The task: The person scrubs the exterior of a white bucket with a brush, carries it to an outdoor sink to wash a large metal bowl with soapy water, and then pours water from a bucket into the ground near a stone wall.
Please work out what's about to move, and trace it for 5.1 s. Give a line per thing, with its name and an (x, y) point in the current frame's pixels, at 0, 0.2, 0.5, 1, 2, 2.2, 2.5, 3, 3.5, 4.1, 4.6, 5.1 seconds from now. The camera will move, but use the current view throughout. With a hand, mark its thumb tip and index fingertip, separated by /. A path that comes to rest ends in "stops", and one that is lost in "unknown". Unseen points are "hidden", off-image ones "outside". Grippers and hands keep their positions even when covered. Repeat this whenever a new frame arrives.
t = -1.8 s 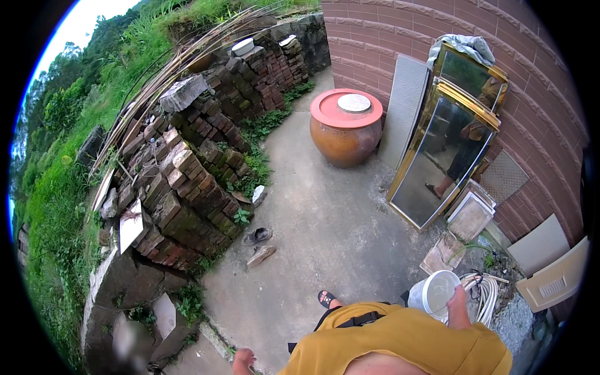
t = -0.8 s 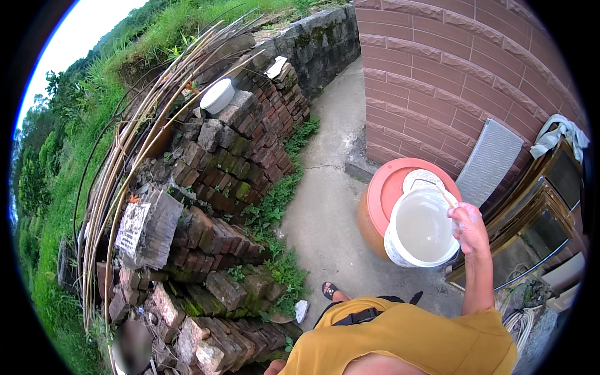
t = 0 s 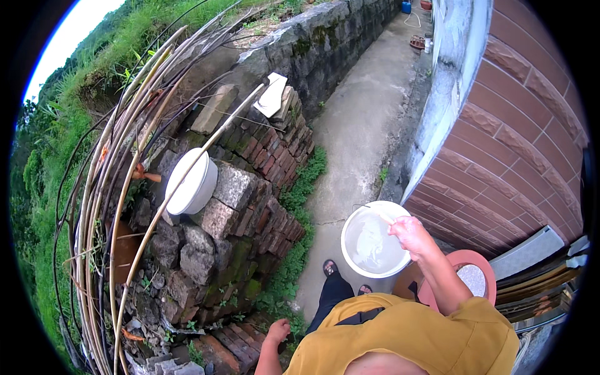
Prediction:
white plastic bucket: (377, 240) (364, 183) (367, 127) (373, 88) (346, 10) outside outside (269, 17) (249, 25) (258, 27) (255, 29) (268, 23)
left hand: (287, 325)/(289, 323) (293, 266)/(294, 263) (301, 194)/(302, 191) (316, 126)/(316, 126) (337, 25)/(349, 33) (317, 8)/(330, 13) (280, 1)/(290, 6) (259, 26)/(264, 32) (246, 32)/(249, 36) (251, 33)/(254, 38) (247, 36)/(248, 40) (252, 30)/(253, 34)
right hand: (391, 229)/(391, 231) (382, 173)/(383, 176) (382, 120)/(382, 123) (383, 83)/(384, 84) outside outside outside (265, 5)/(266, 7) (241, 17)/(241, 18) (250, 18)/(252, 19) (254, 19)/(253, 18) (264, 13)/(263, 12)

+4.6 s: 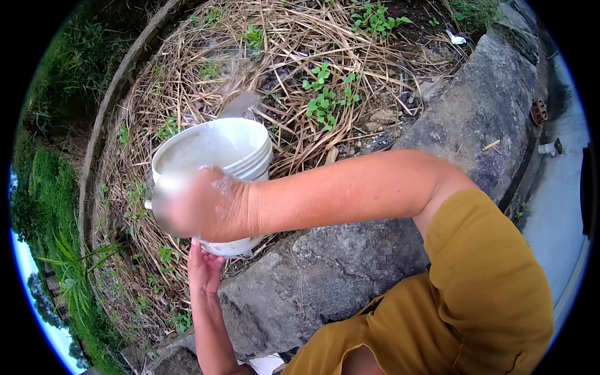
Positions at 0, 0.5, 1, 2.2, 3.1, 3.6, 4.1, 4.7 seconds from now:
white plastic bucket: (216, 178) (268, 151) (260, 177) (233, 138) (191, 313) outside outside outside
left hand: (193, 238)/(204, 233) (204, 202)/(213, 201) (200, 220)/(205, 219) (223, 172)/(232, 170) (188, 337)/(202, 333) outside (389, 364)/(389, 362) (396, 369)/(397, 367)
right hand: (188, 213)/(182, 209) (229, 192)/(221, 172) (234, 218)/(232, 208) (201, 118)/(204, 115) (147, 280)/(143, 272) outside outside outside

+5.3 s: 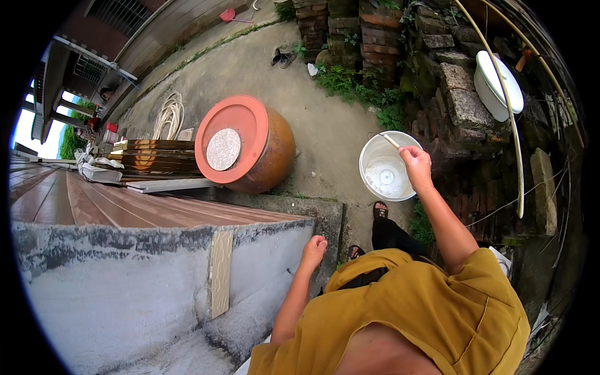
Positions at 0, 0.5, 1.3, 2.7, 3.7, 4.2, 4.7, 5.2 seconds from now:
white plastic bucket: (390, 167) (369, 92) (280, 34) (227, 28) (179, 40) (160, 53) (148, 66) (134, 78)
left hand: (325, 242)/(324, 242) (289, 189)/(290, 190) (233, 107)/(234, 109) (187, 88)/(188, 90) (158, 85)/(160, 87) (132, 90)/(133, 91) (134, 96)/(135, 97) (114, 110)/(114, 111)
right hand: (401, 148)/(401, 151) (370, 81)/(372, 86) (284, 26)/(289, 27) (229, 25)/(233, 24) (181, 38)/(183, 37) (162, 45)/(163, 44) (149, 64)/(150, 63) (135, 72)/(136, 72)

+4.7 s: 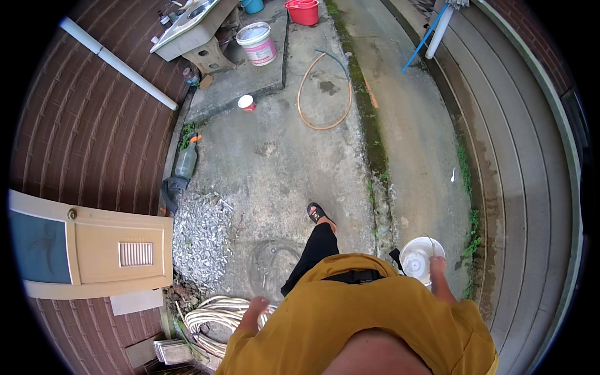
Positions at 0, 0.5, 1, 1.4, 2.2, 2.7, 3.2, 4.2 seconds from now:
white plastic bucket: (422, 261) (409, 157) (391, 88) (370, 40) outside outside outside (165, 29)
left hand: (268, 299)/(267, 300) (267, 108)/(267, 111) (253, 155)/(253, 158) (251, 57)/(251, 61) outside outside (193, 5)/(194, 6) (182, 29)/(184, 33)
right hand: (431, 257)/(434, 258) (433, 157)/(435, 160) (404, 89)/(406, 93) (390, 38)/(392, 42) outside outside outside outside

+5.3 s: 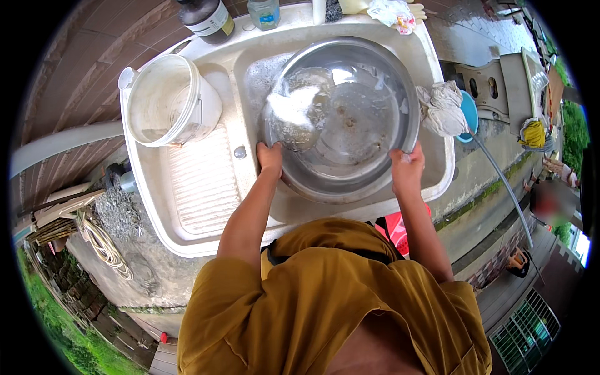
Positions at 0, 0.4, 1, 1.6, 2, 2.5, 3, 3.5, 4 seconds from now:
large metal bowl: (341, 120) (349, 117) (304, 120) (313, 148) (231, 69) (109, 127) (389, 166) (372, 152) (343, 138)
left hand: (278, 142)/(269, 141) (239, 140)/(241, 142) (203, 138)/(202, 138) (191, 196)/(198, 196) (156, 169)/(164, 170) (155, 163)/(163, 163) (287, 182)/(283, 176) (316, 173)/(313, 175) (277, 165)/(272, 163)
right hand: (398, 151)/(399, 140) (462, 151)/(458, 121) (406, 154)/(407, 136) (447, 194)/(441, 184) unknown

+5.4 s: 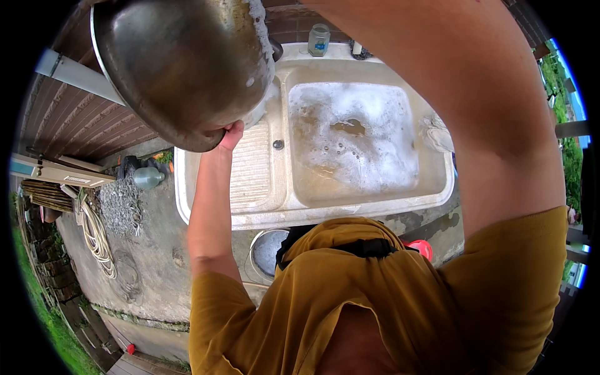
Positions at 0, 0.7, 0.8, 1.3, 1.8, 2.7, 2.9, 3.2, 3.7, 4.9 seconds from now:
large metal bowl: (183, 70) (410, 158) (404, 159) (361, 143) (380, 131) (272, 62) (175, 71) (177, 43) (290, 66) (385, 161)
left hand: (216, 99)/(216, 108) (347, 177)/(346, 179) (349, 180)/(345, 182) (310, 168)/(307, 168) (296, 147)/(294, 148) (189, 116)/(200, 110) (183, 119)/(190, 119) (202, 118)/(205, 119) (223, 118)/(230, 118) (328, 181)/(326, 182)
right hand: outside (459, 119)/(460, 136) (446, 118)/(448, 134) (417, 135)/(418, 142) (452, 153)/(450, 152) outside outside (105, 28)/(112, 16) (383, 34)/(385, 42) (427, 124)/(430, 137)

